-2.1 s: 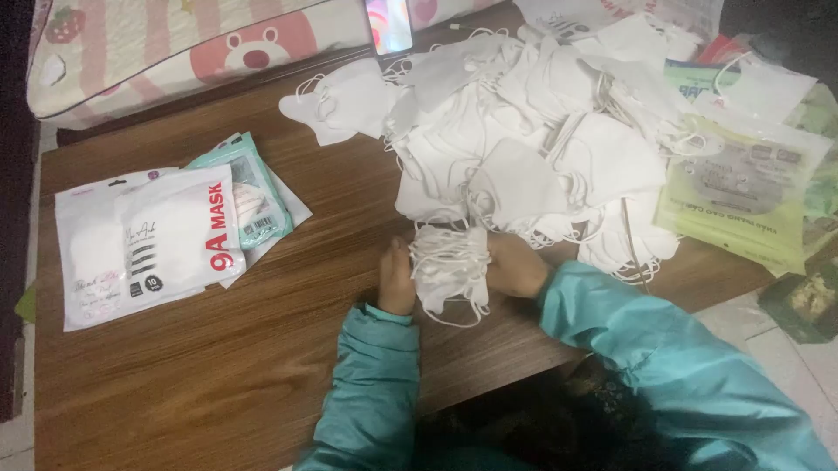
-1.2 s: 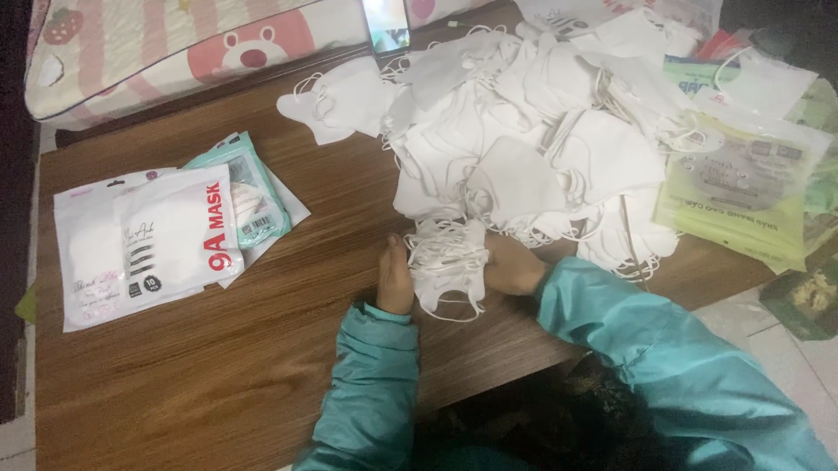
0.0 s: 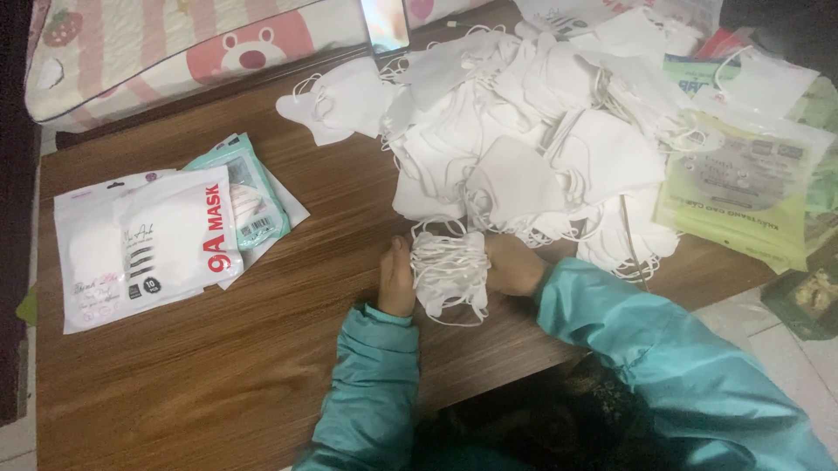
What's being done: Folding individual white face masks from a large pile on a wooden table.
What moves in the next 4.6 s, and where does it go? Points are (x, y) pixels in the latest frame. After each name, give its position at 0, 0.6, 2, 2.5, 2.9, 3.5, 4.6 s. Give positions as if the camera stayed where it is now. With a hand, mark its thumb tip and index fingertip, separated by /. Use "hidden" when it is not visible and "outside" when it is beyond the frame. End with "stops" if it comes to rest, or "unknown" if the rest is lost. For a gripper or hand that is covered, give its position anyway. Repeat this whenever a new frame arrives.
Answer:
stack of white face masks: (449, 268) (449, 249) (459, 250) (430, 256) (430, 265) stops
left hand: (392, 246)/(426, 248) (357, 229)/(400, 212) (446, 270)/(440, 218) (400, 214)/(402, 231) unknown
right hand: (457, 273)/(459, 255) (463, 255)/(461, 241) (464, 246)/(475, 203) (424, 273)/(435, 227) (446, 240)/(434, 232) (454, 245)/(447, 211) (457, 251)/(445, 228)

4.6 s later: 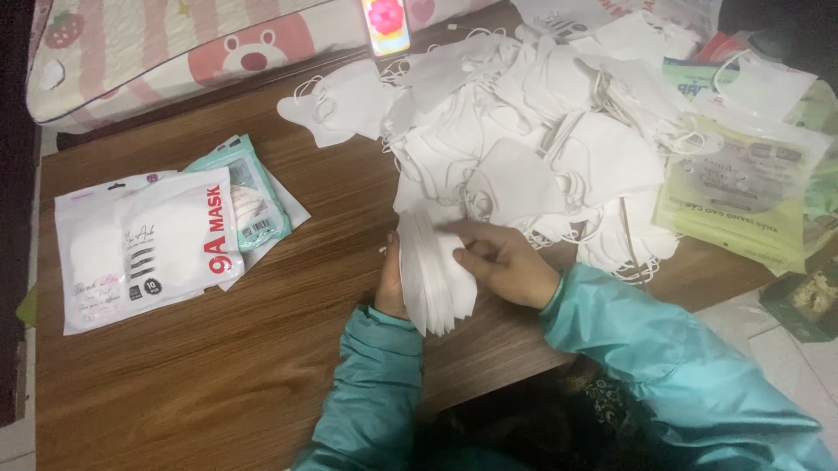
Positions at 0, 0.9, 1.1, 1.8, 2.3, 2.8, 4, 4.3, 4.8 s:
right hand: (457, 254)/(446, 231) (447, 252)/(436, 239) (439, 266)/(433, 240) (440, 266)/(431, 240) (439, 267)/(430, 239) (448, 250)/(439, 222) (443, 265)/(433, 240) (441, 272)/(431, 243) (444, 270)/(442, 206)

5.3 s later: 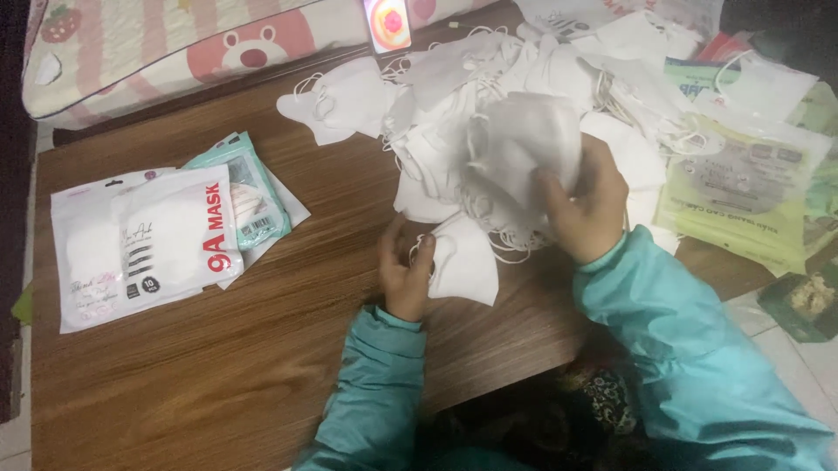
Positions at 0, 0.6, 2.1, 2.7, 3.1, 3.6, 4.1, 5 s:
stack of white face masks: (524, 157) (434, 219) (458, 282) (438, 274) (436, 269) (439, 274) (449, 283) (359, 256)
white face mask: (461, 259) (454, 223) (454, 223) (454, 223) (454, 223) (454, 223) (454, 223) (447, 272)
left hand: (431, 238)/(400, 214) (430, 250)/(425, 235) (451, 297)/(437, 264) (455, 301)/(445, 267) (439, 300)/(429, 266) (440, 313)/(433, 279) (450, 303)/(444, 279) (383, 282)/(370, 264)
right hand: (547, 170)/(568, 133) (457, 242)/(472, 187) (459, 281)/(450, 247) (460, 286)/(447, 248) (463, 286)/(449, 239) (464, 286)/(449, 261) (460, 288)/(442, 239) (476, 286)/(458, 281)

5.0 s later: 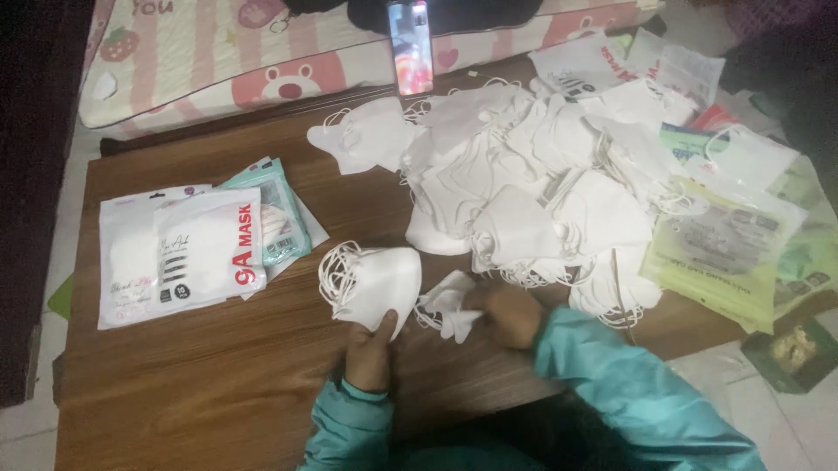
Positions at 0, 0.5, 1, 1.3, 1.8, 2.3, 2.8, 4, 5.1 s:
stack of white face masks: (375, 285) (417, 290) (418, 293) (416, 293) (335, 288) (335, 302) (547, 309) (601, 303) (590, 305)
light green mask pouch: (720, 253) (720, 253) (720, 238) (738, 237) (560, 216) (430, 282) (419, 282) (396, 259) (380, 299)
white face mask: (452, 306) (645, 226) hidden hidden hidden hidden hidden hidden hidden
left hand: (395, 312)/(383, 292) (433, 316)/(429, 308) (431, 319)/(432, 313) (429, 320)/(429, 317) (371, 308)/(381, 310) (371, 323)/(389, 351) (465, 353)/(441, 321) (369, 295)/(374, 283) (443, 316)/(433, 296)
right hand: (477, 321)/(461, 314) (641, 203)/(641, 194) (756, 258)/(771, 267) (803, 248)/(814, 258) (555, 259)/(539, 283) (412, 362)/(393, 366) (553, 305)/(581, 282) (601, 302)/(601, 257) (585, 308)/(595, 265)

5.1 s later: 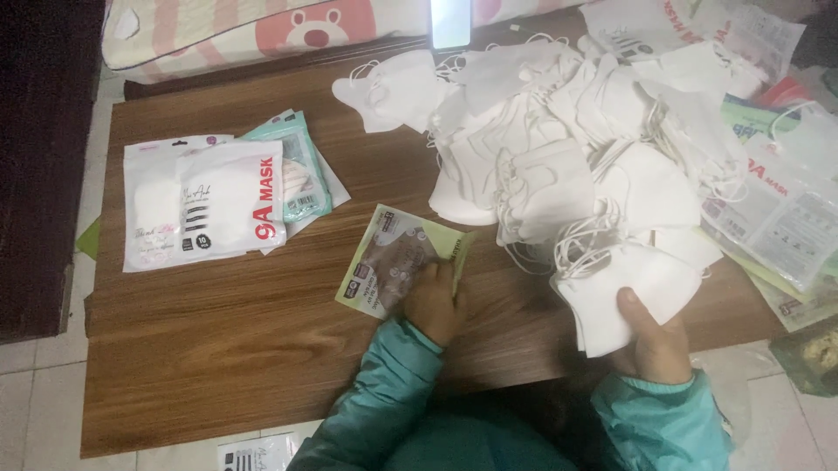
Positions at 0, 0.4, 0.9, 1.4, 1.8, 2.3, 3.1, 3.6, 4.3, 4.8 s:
stack of white face masks: (626, 288) (621, 296) (469, 301) (478, 302) (454, 301) (438, 298) (428, 296) (457, 329) (362, 159) (369, 157)
light green mask pouch: (399, 264) (403, 267) (395, 287) (387, 294) (381, 292) (399, 281) (434, 292) (474, 336) (362, 162) (365, 156)
left hand: (462, 286)/(453, 265) (457, 285)/(454, 263) (464, 290)/(456, 269) (436, 296)/(441, 278) (436, 286)/(435, 274) (431, 296)/(427, 277) (506, 377)/(502, 320) (416, 320)/(410, 280) (368, 213)/(355, 166) (463, 226)/(465, 213)
right hand: (621, 290)/(636, 246) (616, 298)/(627, 256) (464, 304)/(467, 279) (487, 304)/(498, 274) (453, 296)/(457, 281) (442, 303)/(453, 277) (456, 312)/(447, 297) (472, 309)/(466, 290) (570, 283)/(567, 261) (549, 214)/(589, 169)

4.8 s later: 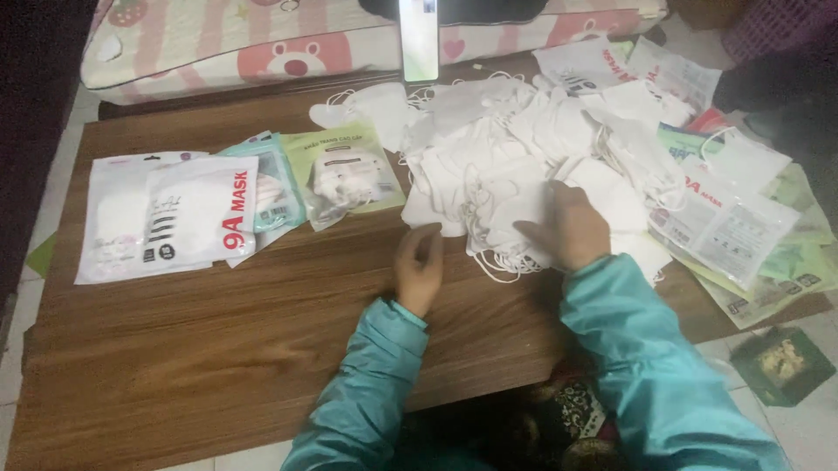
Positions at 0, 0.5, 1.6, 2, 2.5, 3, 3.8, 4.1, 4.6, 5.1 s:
white face mask: (520, 203) (536, 198) (460, 266) (459, 264) (458, 265) (458, 266) hidden hidden hidden hidden
white face mask: hidden hidden (524, 204) (539, 206) (538, 205) (539, 204) (456, 263) (458, 266) (457, 263) hidden
white face mask: hidden hidden hidden hidden hidden hidden (540, 193) (540, 193) (537, 207) (461, 254)
left hand: (438, 238)/(439, 225) (414, 236)/(418, 228) (427, 241)/(440, 239) (428, 239)/(439, 236) (427, 240)/(438, 237) (427, 242)/(438, 239) (425, 238)/(434, 235) (423, 238)/(433, 235) (418, 239)/(421, 223) (421, 230)/(428, 221)
right hand: (516, 224)/(549, 184) (570, 191)/(574, 178) (544, 197)/(550, 181) (581, 193)/(571, 175) (583, 194)/(580, 182) (577, 199)/(574, 182) (465, 241)/(465, 226) (505, 220)/(504, 213) (575, 191)/(577, 184) (486, 233)/(489, 228)

